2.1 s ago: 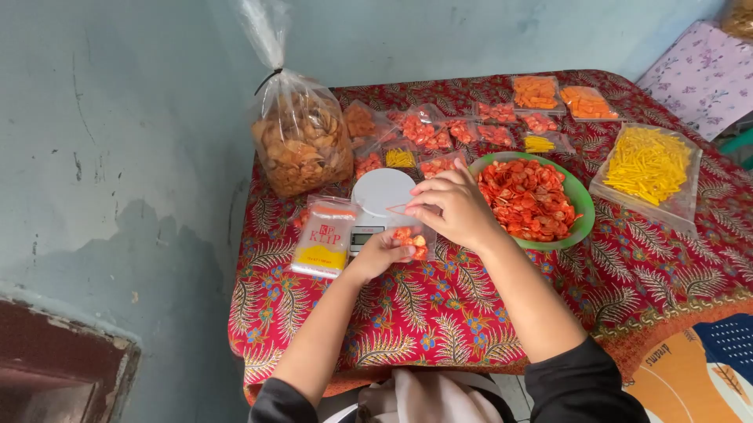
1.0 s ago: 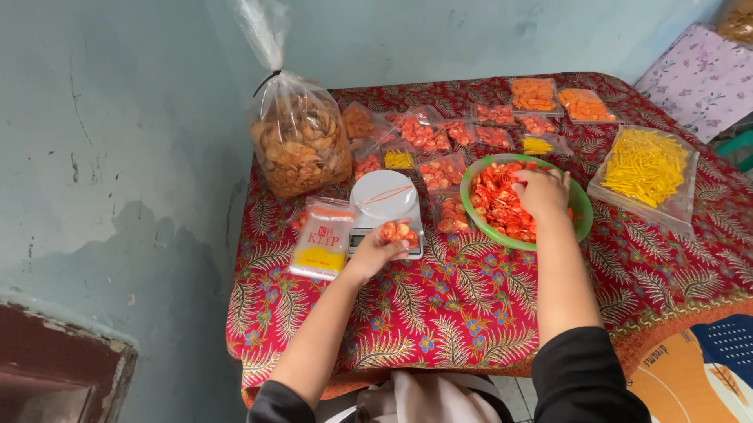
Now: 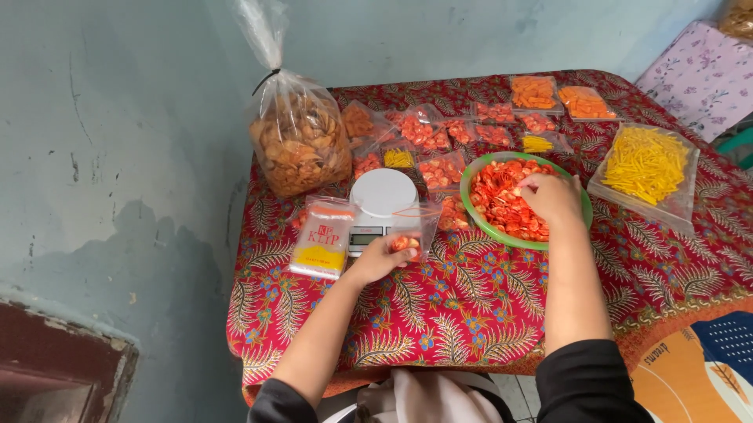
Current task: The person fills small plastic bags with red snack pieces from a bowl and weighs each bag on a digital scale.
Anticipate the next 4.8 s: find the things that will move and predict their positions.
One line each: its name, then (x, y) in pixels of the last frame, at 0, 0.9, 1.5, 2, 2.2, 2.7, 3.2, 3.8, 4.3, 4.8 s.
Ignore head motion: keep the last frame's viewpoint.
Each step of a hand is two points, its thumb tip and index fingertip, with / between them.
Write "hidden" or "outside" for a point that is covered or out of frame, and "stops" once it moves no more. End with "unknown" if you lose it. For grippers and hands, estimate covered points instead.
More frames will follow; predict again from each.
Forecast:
small clear zip bag of red snacks: (409, 235) (416, 241) (417, 241) (415, 239) (413, 238) (399, 223) (398, 224) (406, 230) stops
left hand: (416, 254)/(417, 236) (420, 260)/(423, 245) (418, 260)/(420, 244) (417, 260)/(419, 246) (416, 257)/(418, 247) (407, 236)/(406, 225) (407, 237)/(405, 226) (412, 243)/(408, 237) (412, 246)/(410, 237) (408, 244)/(407, 232)
right hand: (522, 190)/(520, 186) (435, 213)/(433, 210) (441, 213)/(440, 206) (422, 220)/(422, 216) (420, 215)/(418, 207) (508, 170)/(498, 162) (498, 188)/(498, 184) (450, 197)/(451, 189) (437, 200)/(431, 195) (512, 183)/(507, 176)

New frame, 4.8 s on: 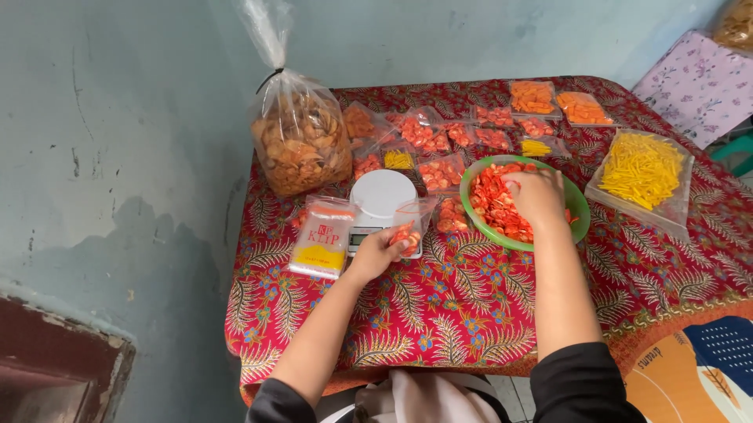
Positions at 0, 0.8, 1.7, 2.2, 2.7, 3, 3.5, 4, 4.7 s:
small clear zip bag of red snacks: (408, 229) (407, 228) (404, 234) (403, 234) (401, 233) (395, 222) (391, 220) (352, 213) (349, 209)
left hand: (407, 244)/(406, 232) (400, 239)/(401, 231) (410, 250)/(408, 230) (410, 248)/(408, 226) (411, 253)/(410, 236) (411, 246)/(407, 227) (404, 234)/(400, 225) (361, 215)/(355, 210) (363, 221)/(354, 210)
right hand: (511, 184)/(505, 178) (495, 191)/(497, 182) (413, 200)/(409, 192) (404, 204)/(405, 198) (386, 209)/(389, 208) (399, 192)/(396, 180) (423, 197)/(421, 191) (407, 210)/(406, 200) (411, 212)/(410, 201)

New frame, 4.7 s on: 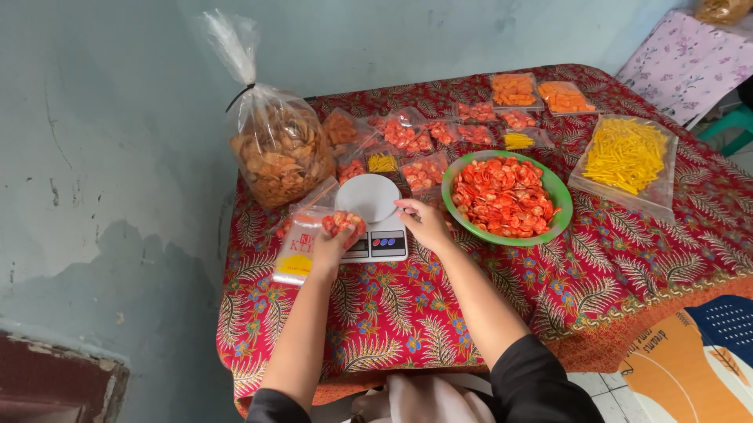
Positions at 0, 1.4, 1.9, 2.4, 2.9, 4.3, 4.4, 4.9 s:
small clear zip bag of red snacks: (337, 215) (345, 216) (353, 214) (356, 219) (356, 221) (387, 250) stops
left hand: (351, 226)/(342, 215) (359, 228)/(350, 221) (364, 230)/(357, 224) (368, 233)/(361, 225) (369, 236)/(364, 226) (391, 268)/(402, 244) stops
right hand: (397, 214)/(395, 203) (406, 205)/(402, 194) (483, 167)/(478, 155) (490, 178)/(492, 173) (507, 182)/(511, 174) (411, 221)/(409, 213) (411, 221)/(409, 213) (412, 222)/(409, 225)

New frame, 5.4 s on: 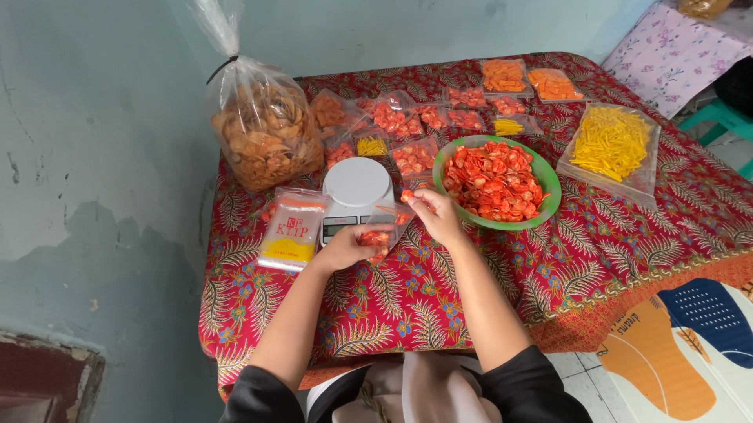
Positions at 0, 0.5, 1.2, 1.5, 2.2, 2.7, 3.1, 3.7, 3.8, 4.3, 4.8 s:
small clear zip bag of red snacks: (381, 234) (380, 236) (378, 235) (376, 230) (377, 224) (376, 224) (376, 222) (376, 207) (374, 204) (370, 200) (371, 210)
pinch of red snack pieces: (407, 196) (403, 207) (393, 210) (394, 205) hidden hidden hidden hidden hidden hidden hidden
left hand: (381, 256)/(393, 232) (382, 257)/(391, 229) (385, 253)/(393, 222) (377, 247)/(380, 220) (380, 241)/(376, 221) (380, 240)/(377, 221) (378, 235)/(376, 222) (379, 221)/(379, 217) (377, 217)/(380, 215) (370, 208)/(375, 201) (374, 228)/(372, 217)
right hand: (408, 202)/(408, 201) (404, 211)/(404, 212) (401, 217)/(399, 212) (403, 210)/(401, 207) (400, 205)/(402, 200) (397, 205)/(401, 201) (389, 198)/(391, 193) (379, 214)/(385, 202) (384, 204)/(385, 197) (381, 192)/(383, 187) (381, 190)/(385, 187)

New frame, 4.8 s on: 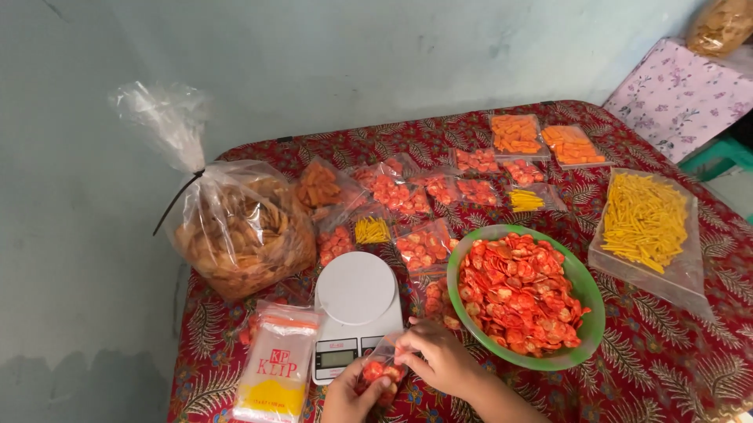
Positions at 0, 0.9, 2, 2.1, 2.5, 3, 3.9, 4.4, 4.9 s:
small clear zip bag of red snacks: (384, 369) (387, 330) (372, 349) (372, 347) (369, 353) (369, 359) stops
left hand: (385, 382)/(384, 361) (384, 343)/(382, 325) (379, 368)/(376, 343) (380, 367)/(377, 342) (377, 371)/(378, 346) (375, 378)/(377, 351) stops
right hand: (398, 356)/(403, 353) (411, 312)/(420, 284) (420, 337)/(416, 326) (420, 337)/(416, 325) (434, 332)/(429, 322) (501, 325)/(539, 308) (504, 311)/(510, 305) (517, 312)/(522, 304) (514, 325)/(519, 310)

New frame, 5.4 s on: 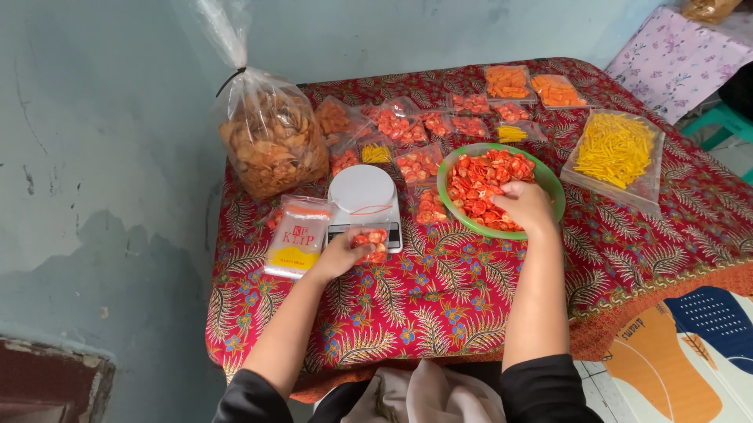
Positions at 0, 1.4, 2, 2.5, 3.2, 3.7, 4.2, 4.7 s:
small clear zip bag of red snacks: (369, 236) (384, 241) (383, 245) (382, 238) (358, 214) (350, 209) stops
left hand: (373, 249)/(376, 234) (384, 259)/(385, 247) (384, 263)/(388, 243) (382, 248)/(385, 241) (360, 221)/(360, 214) (361, 233)/(350, 215) (357, 232)/(346, 212) (360, 234)/(346, 210)
right hand: (493, 201)/(503, 190) (400, 220)/(400, 215) (384, 223)/(384, 220) (394, 215)/(396, 215) (400, 205)/(401, 186) (414, 199)/(410, 189) (483, 198)/(476, 186) (503, 219)/(501, 216)

